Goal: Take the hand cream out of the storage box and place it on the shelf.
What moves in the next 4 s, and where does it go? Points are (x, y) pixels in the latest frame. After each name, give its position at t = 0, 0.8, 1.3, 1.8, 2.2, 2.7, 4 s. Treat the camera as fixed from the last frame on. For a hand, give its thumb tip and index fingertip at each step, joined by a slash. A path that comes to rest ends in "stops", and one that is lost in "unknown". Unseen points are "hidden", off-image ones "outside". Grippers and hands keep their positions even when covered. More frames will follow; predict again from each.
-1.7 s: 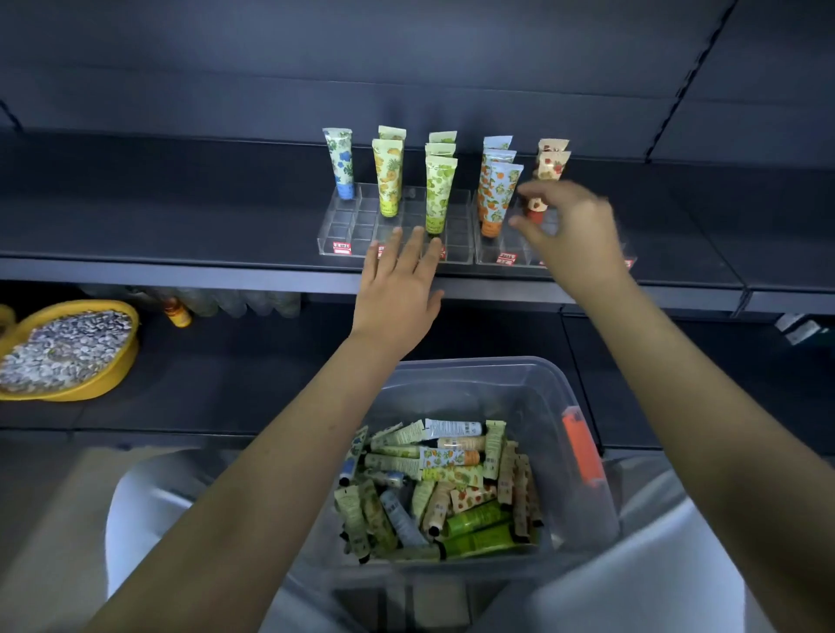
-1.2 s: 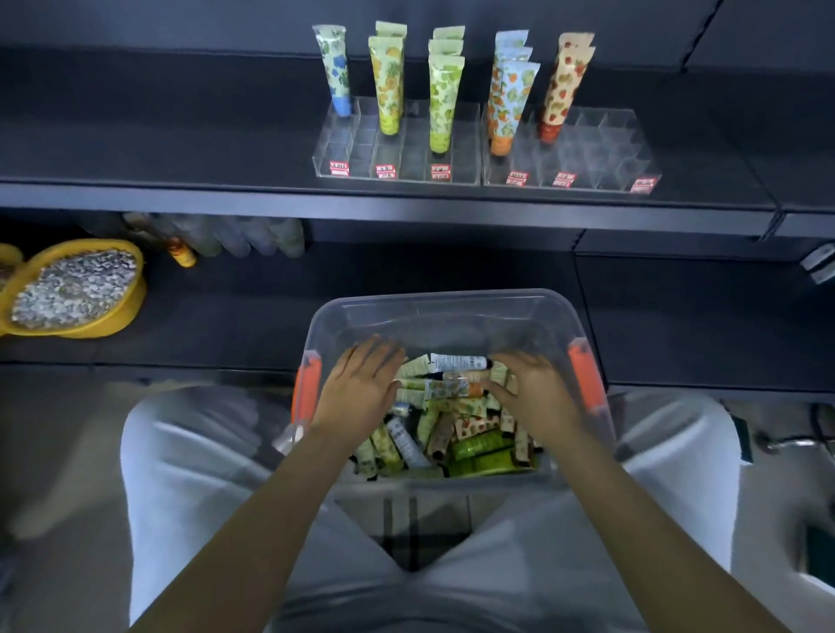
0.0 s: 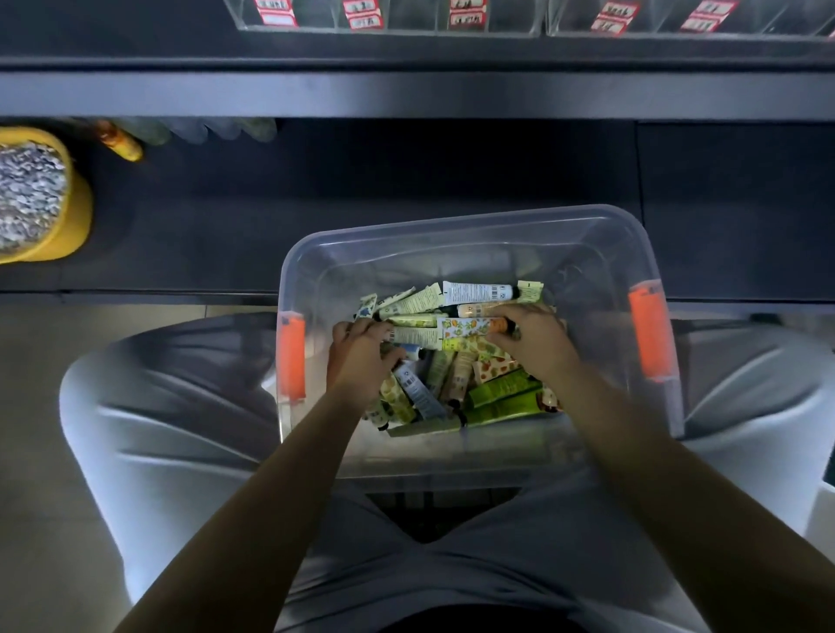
light blue orange-print hand cream tube: (470, 326) (467, 326) (474, 303) (490, 284) (502, 256) (526, 144) outside
blueberry-print hand cream tube: (415, 337) (413, 342) (417, 345) (408, 340) (431, 310) (400, 205) outside
left hand: (401, 342)/(388, 319) (399, 336)/(397, 323) (395, 338)/(397, 321) (396, 354)/(391, 341) (428, 356)/(407, 335) (401, 264)/(376, 244) outside
right hand: (486, 336)/(487, 313) (490, 330)/(495, 318) (497, 321)/(500, 313) (507, 313)/(502, 306) (516, 295)/(508, 273) (535, 211)/(530, 172) outside

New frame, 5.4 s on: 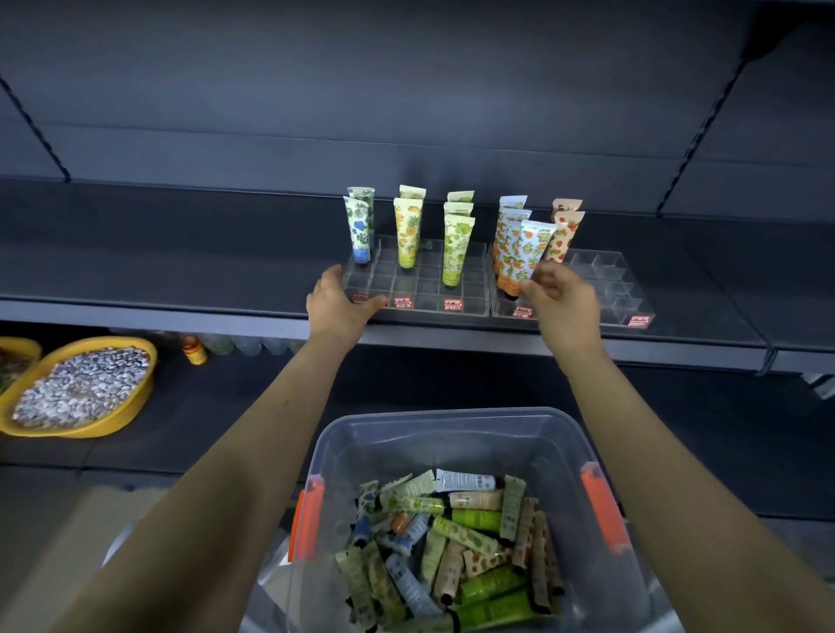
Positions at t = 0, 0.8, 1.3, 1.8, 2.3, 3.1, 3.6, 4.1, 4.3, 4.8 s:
light blue orange-print hand cream tube: (524, 257) (518, 272) stops
yellow fruit-print hand cream tube: (466, 535) (466, 535) (466, 535) (466, 535) (466, 535) (466, 535) (456, 536) (463, 536) (470, 530) (500, 496)
left hand: (385, 296)/(337, 267) (382, 293)/(340, 265) (379, 301)/(334, 266) (397, 413)/(381, 364) (400, 540)/(388, 495) (407, 529)/(404, 502) (408, 531)/(409, 514) (408, 504)/(399, 503) (398, 491)/(392, 480) (389, 502)/(391, 500)
right hand: (525, 280)/(529, 266) (518, 292)/(522, 280) (516, 292)/(525, 274) (502, 401)/(508, 373) (495, 531)/(498, 503) (467, 528)/(471, 517) (464, 533)/(466, 526) (469, 544)/(471, 531) (474, 531)/(473, 516) (510, 499)/(509, 494)

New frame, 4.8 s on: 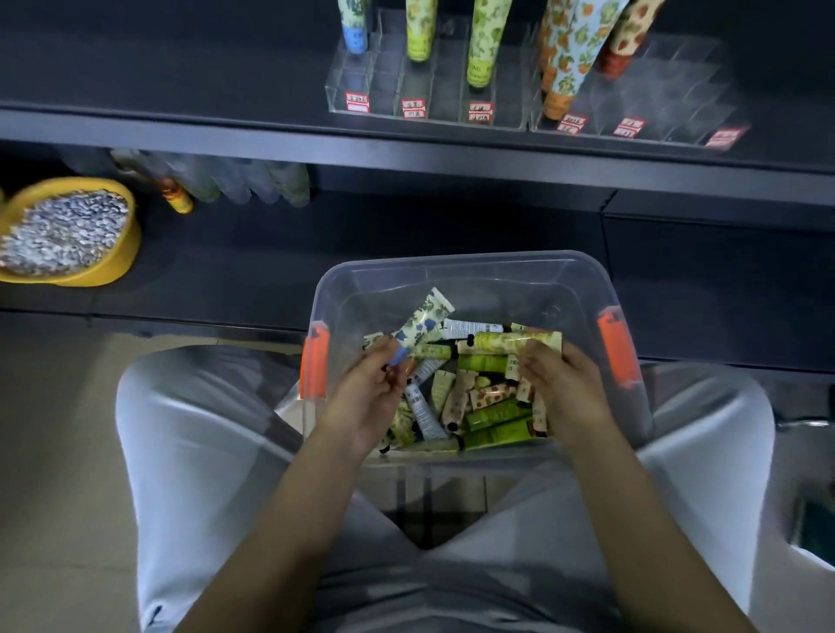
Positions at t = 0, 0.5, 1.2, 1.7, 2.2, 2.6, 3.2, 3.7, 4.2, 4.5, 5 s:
blueberry-print hand cream tube: (419, 326) (395, 235) outside outside outside outside outside (350, 21) stops
yellow fruit-print hand cream tube: (514, 342) (533, 263) (465, 42) outside outside outside outside (424, 25) stops
left hand: (399, 344)/(401, 343) (400, 269)/(396, 254) (333, 33)/(319, 8) (343, 46)/(342, 20) (341, 46)/(337, 26) (342, 51)/(338, 32) (343, 54)/(339, 38) (366, 196)/(356, 161) (408, 388)/(410, 356) (404, 390)/(401, 354) (418, 395)/(412, 353)
right hand: (525, 344)/(524, 340) (551, 252)/(557, 253) (474, 33)/(479, 3) outside outside (419, 29)/(420, 15) (422, 38)/(426, 14) (458, 156)/(473, 105) (499, 392)/(506, 350) (495, 390)/(505, 351) (493, 406)/(495, 376)

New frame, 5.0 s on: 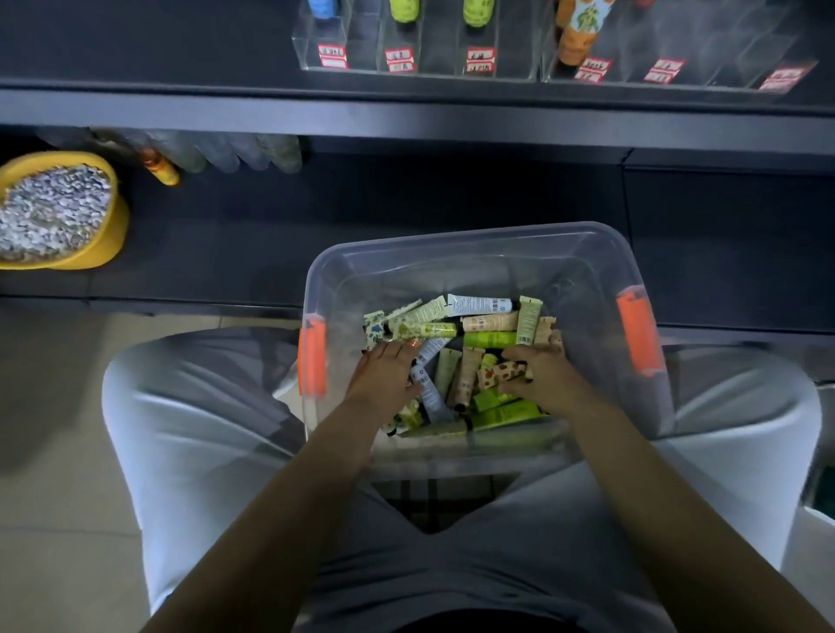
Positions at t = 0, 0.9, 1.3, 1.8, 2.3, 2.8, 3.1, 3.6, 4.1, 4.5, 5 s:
light blue orange-print hand cream tube: (431, 397) (427, 371) (418, 359) (427, 322) (410, 292) (464, 184) (565, 89) outside outside outside outside
beige strawberry-print hand cream tube: (501, 373) (500, 372) (505, 372) (492, 326) (530, 302) (600, 190) (735, 60) outside outside outside outside
left hand: (421, 379)/(414, 335) (424, 357)/(405, 351) (404, 340)/(410, 363) (411, 333)/(428, 342) (412, 323)/(421, 310) (466, 216)/(466, 181) (567, 121)/(570, 77) outside outside outside outside
right hand: (500, 390)/(502, 356) (491, 377)/(486, 361) (494, 378)/(488, 370) (502, 314)/(496, 302) (551, 292)/(543, 286) (651, 183)/(650, 173) (818, 38)/outside outside outside outside outside

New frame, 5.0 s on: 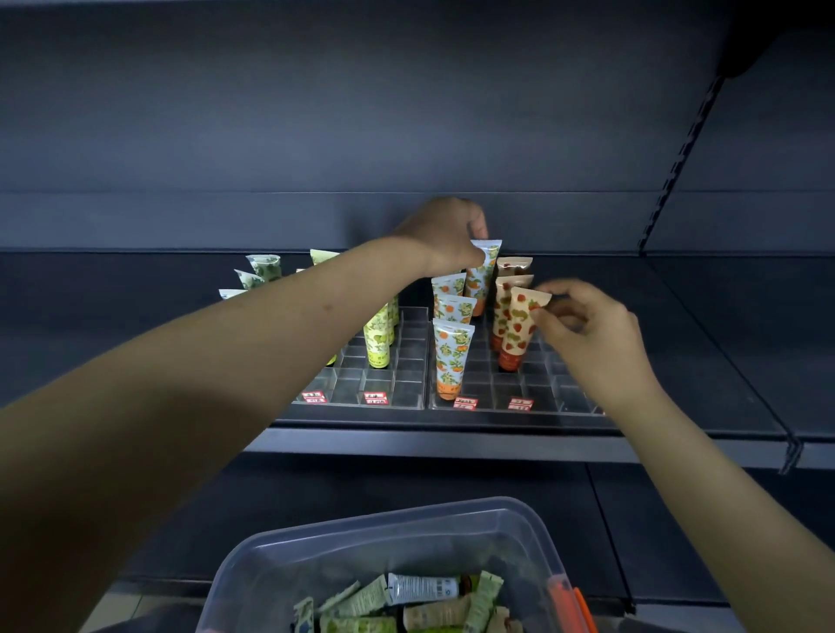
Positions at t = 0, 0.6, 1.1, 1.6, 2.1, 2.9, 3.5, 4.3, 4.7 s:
left hand: (477, 255)/(485, 241) (479, 267)/(483, 250) (484, 261)/(484, 255) (484, 240)/(482, 222) (384, 340)/(390, 307) outside outside outside/(344, 631) (337, 629)/outside
right hand: (534, 310)/(533, 290) (529, 314)/(522, 292) (522, 309)/(523, 290) (529, 303)/(535, 277) (485, 364)/(491, 312) outside outside/(449, 623) (426, 597)/(440, 574) (436, 592)/(441, 578)

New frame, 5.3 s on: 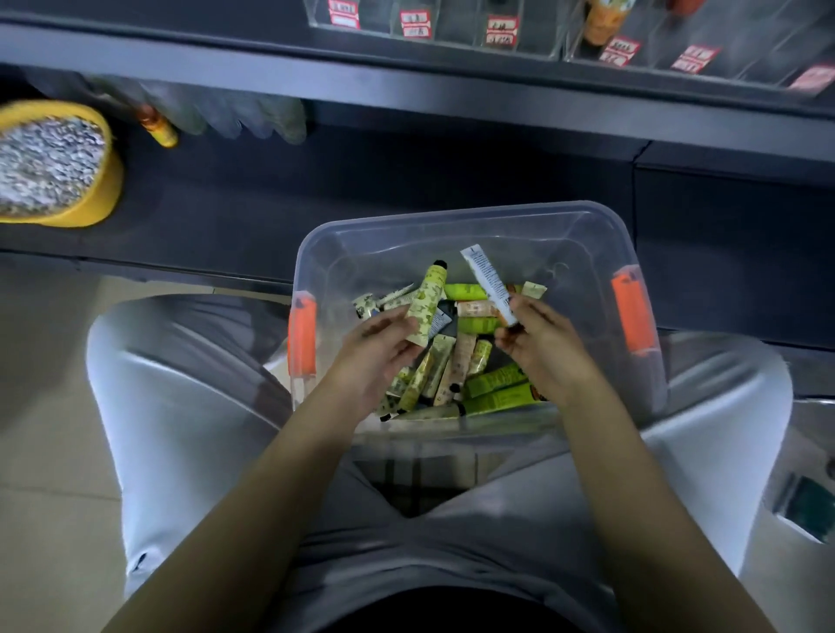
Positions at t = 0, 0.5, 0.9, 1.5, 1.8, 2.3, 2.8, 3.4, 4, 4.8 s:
light green patterned hand cream tube: (427, 303) (426, 302) (433, 280) (442, 182) (457, 48) outside outside outside stops
light blue orange-print hand cream tube: (491, 285) (518, 298) (558, 292) (575, 196) (616, 118) outside outside outside outside outside
left hand: (416, 326)/(414, 311) (410, 322)/(418, 308) (419, 263)/(432, 278) (428, 145)/(469, 152) (451, 7)/(464, 2) outside outside outside outside outside
right hand: (509, 304)/(499, 300) (524, 308)/(513, 312) (565, 295)/(536, 293) (579, 176)/(565, 168) (621, 92)/(630, 70) outside outside outside outside outside

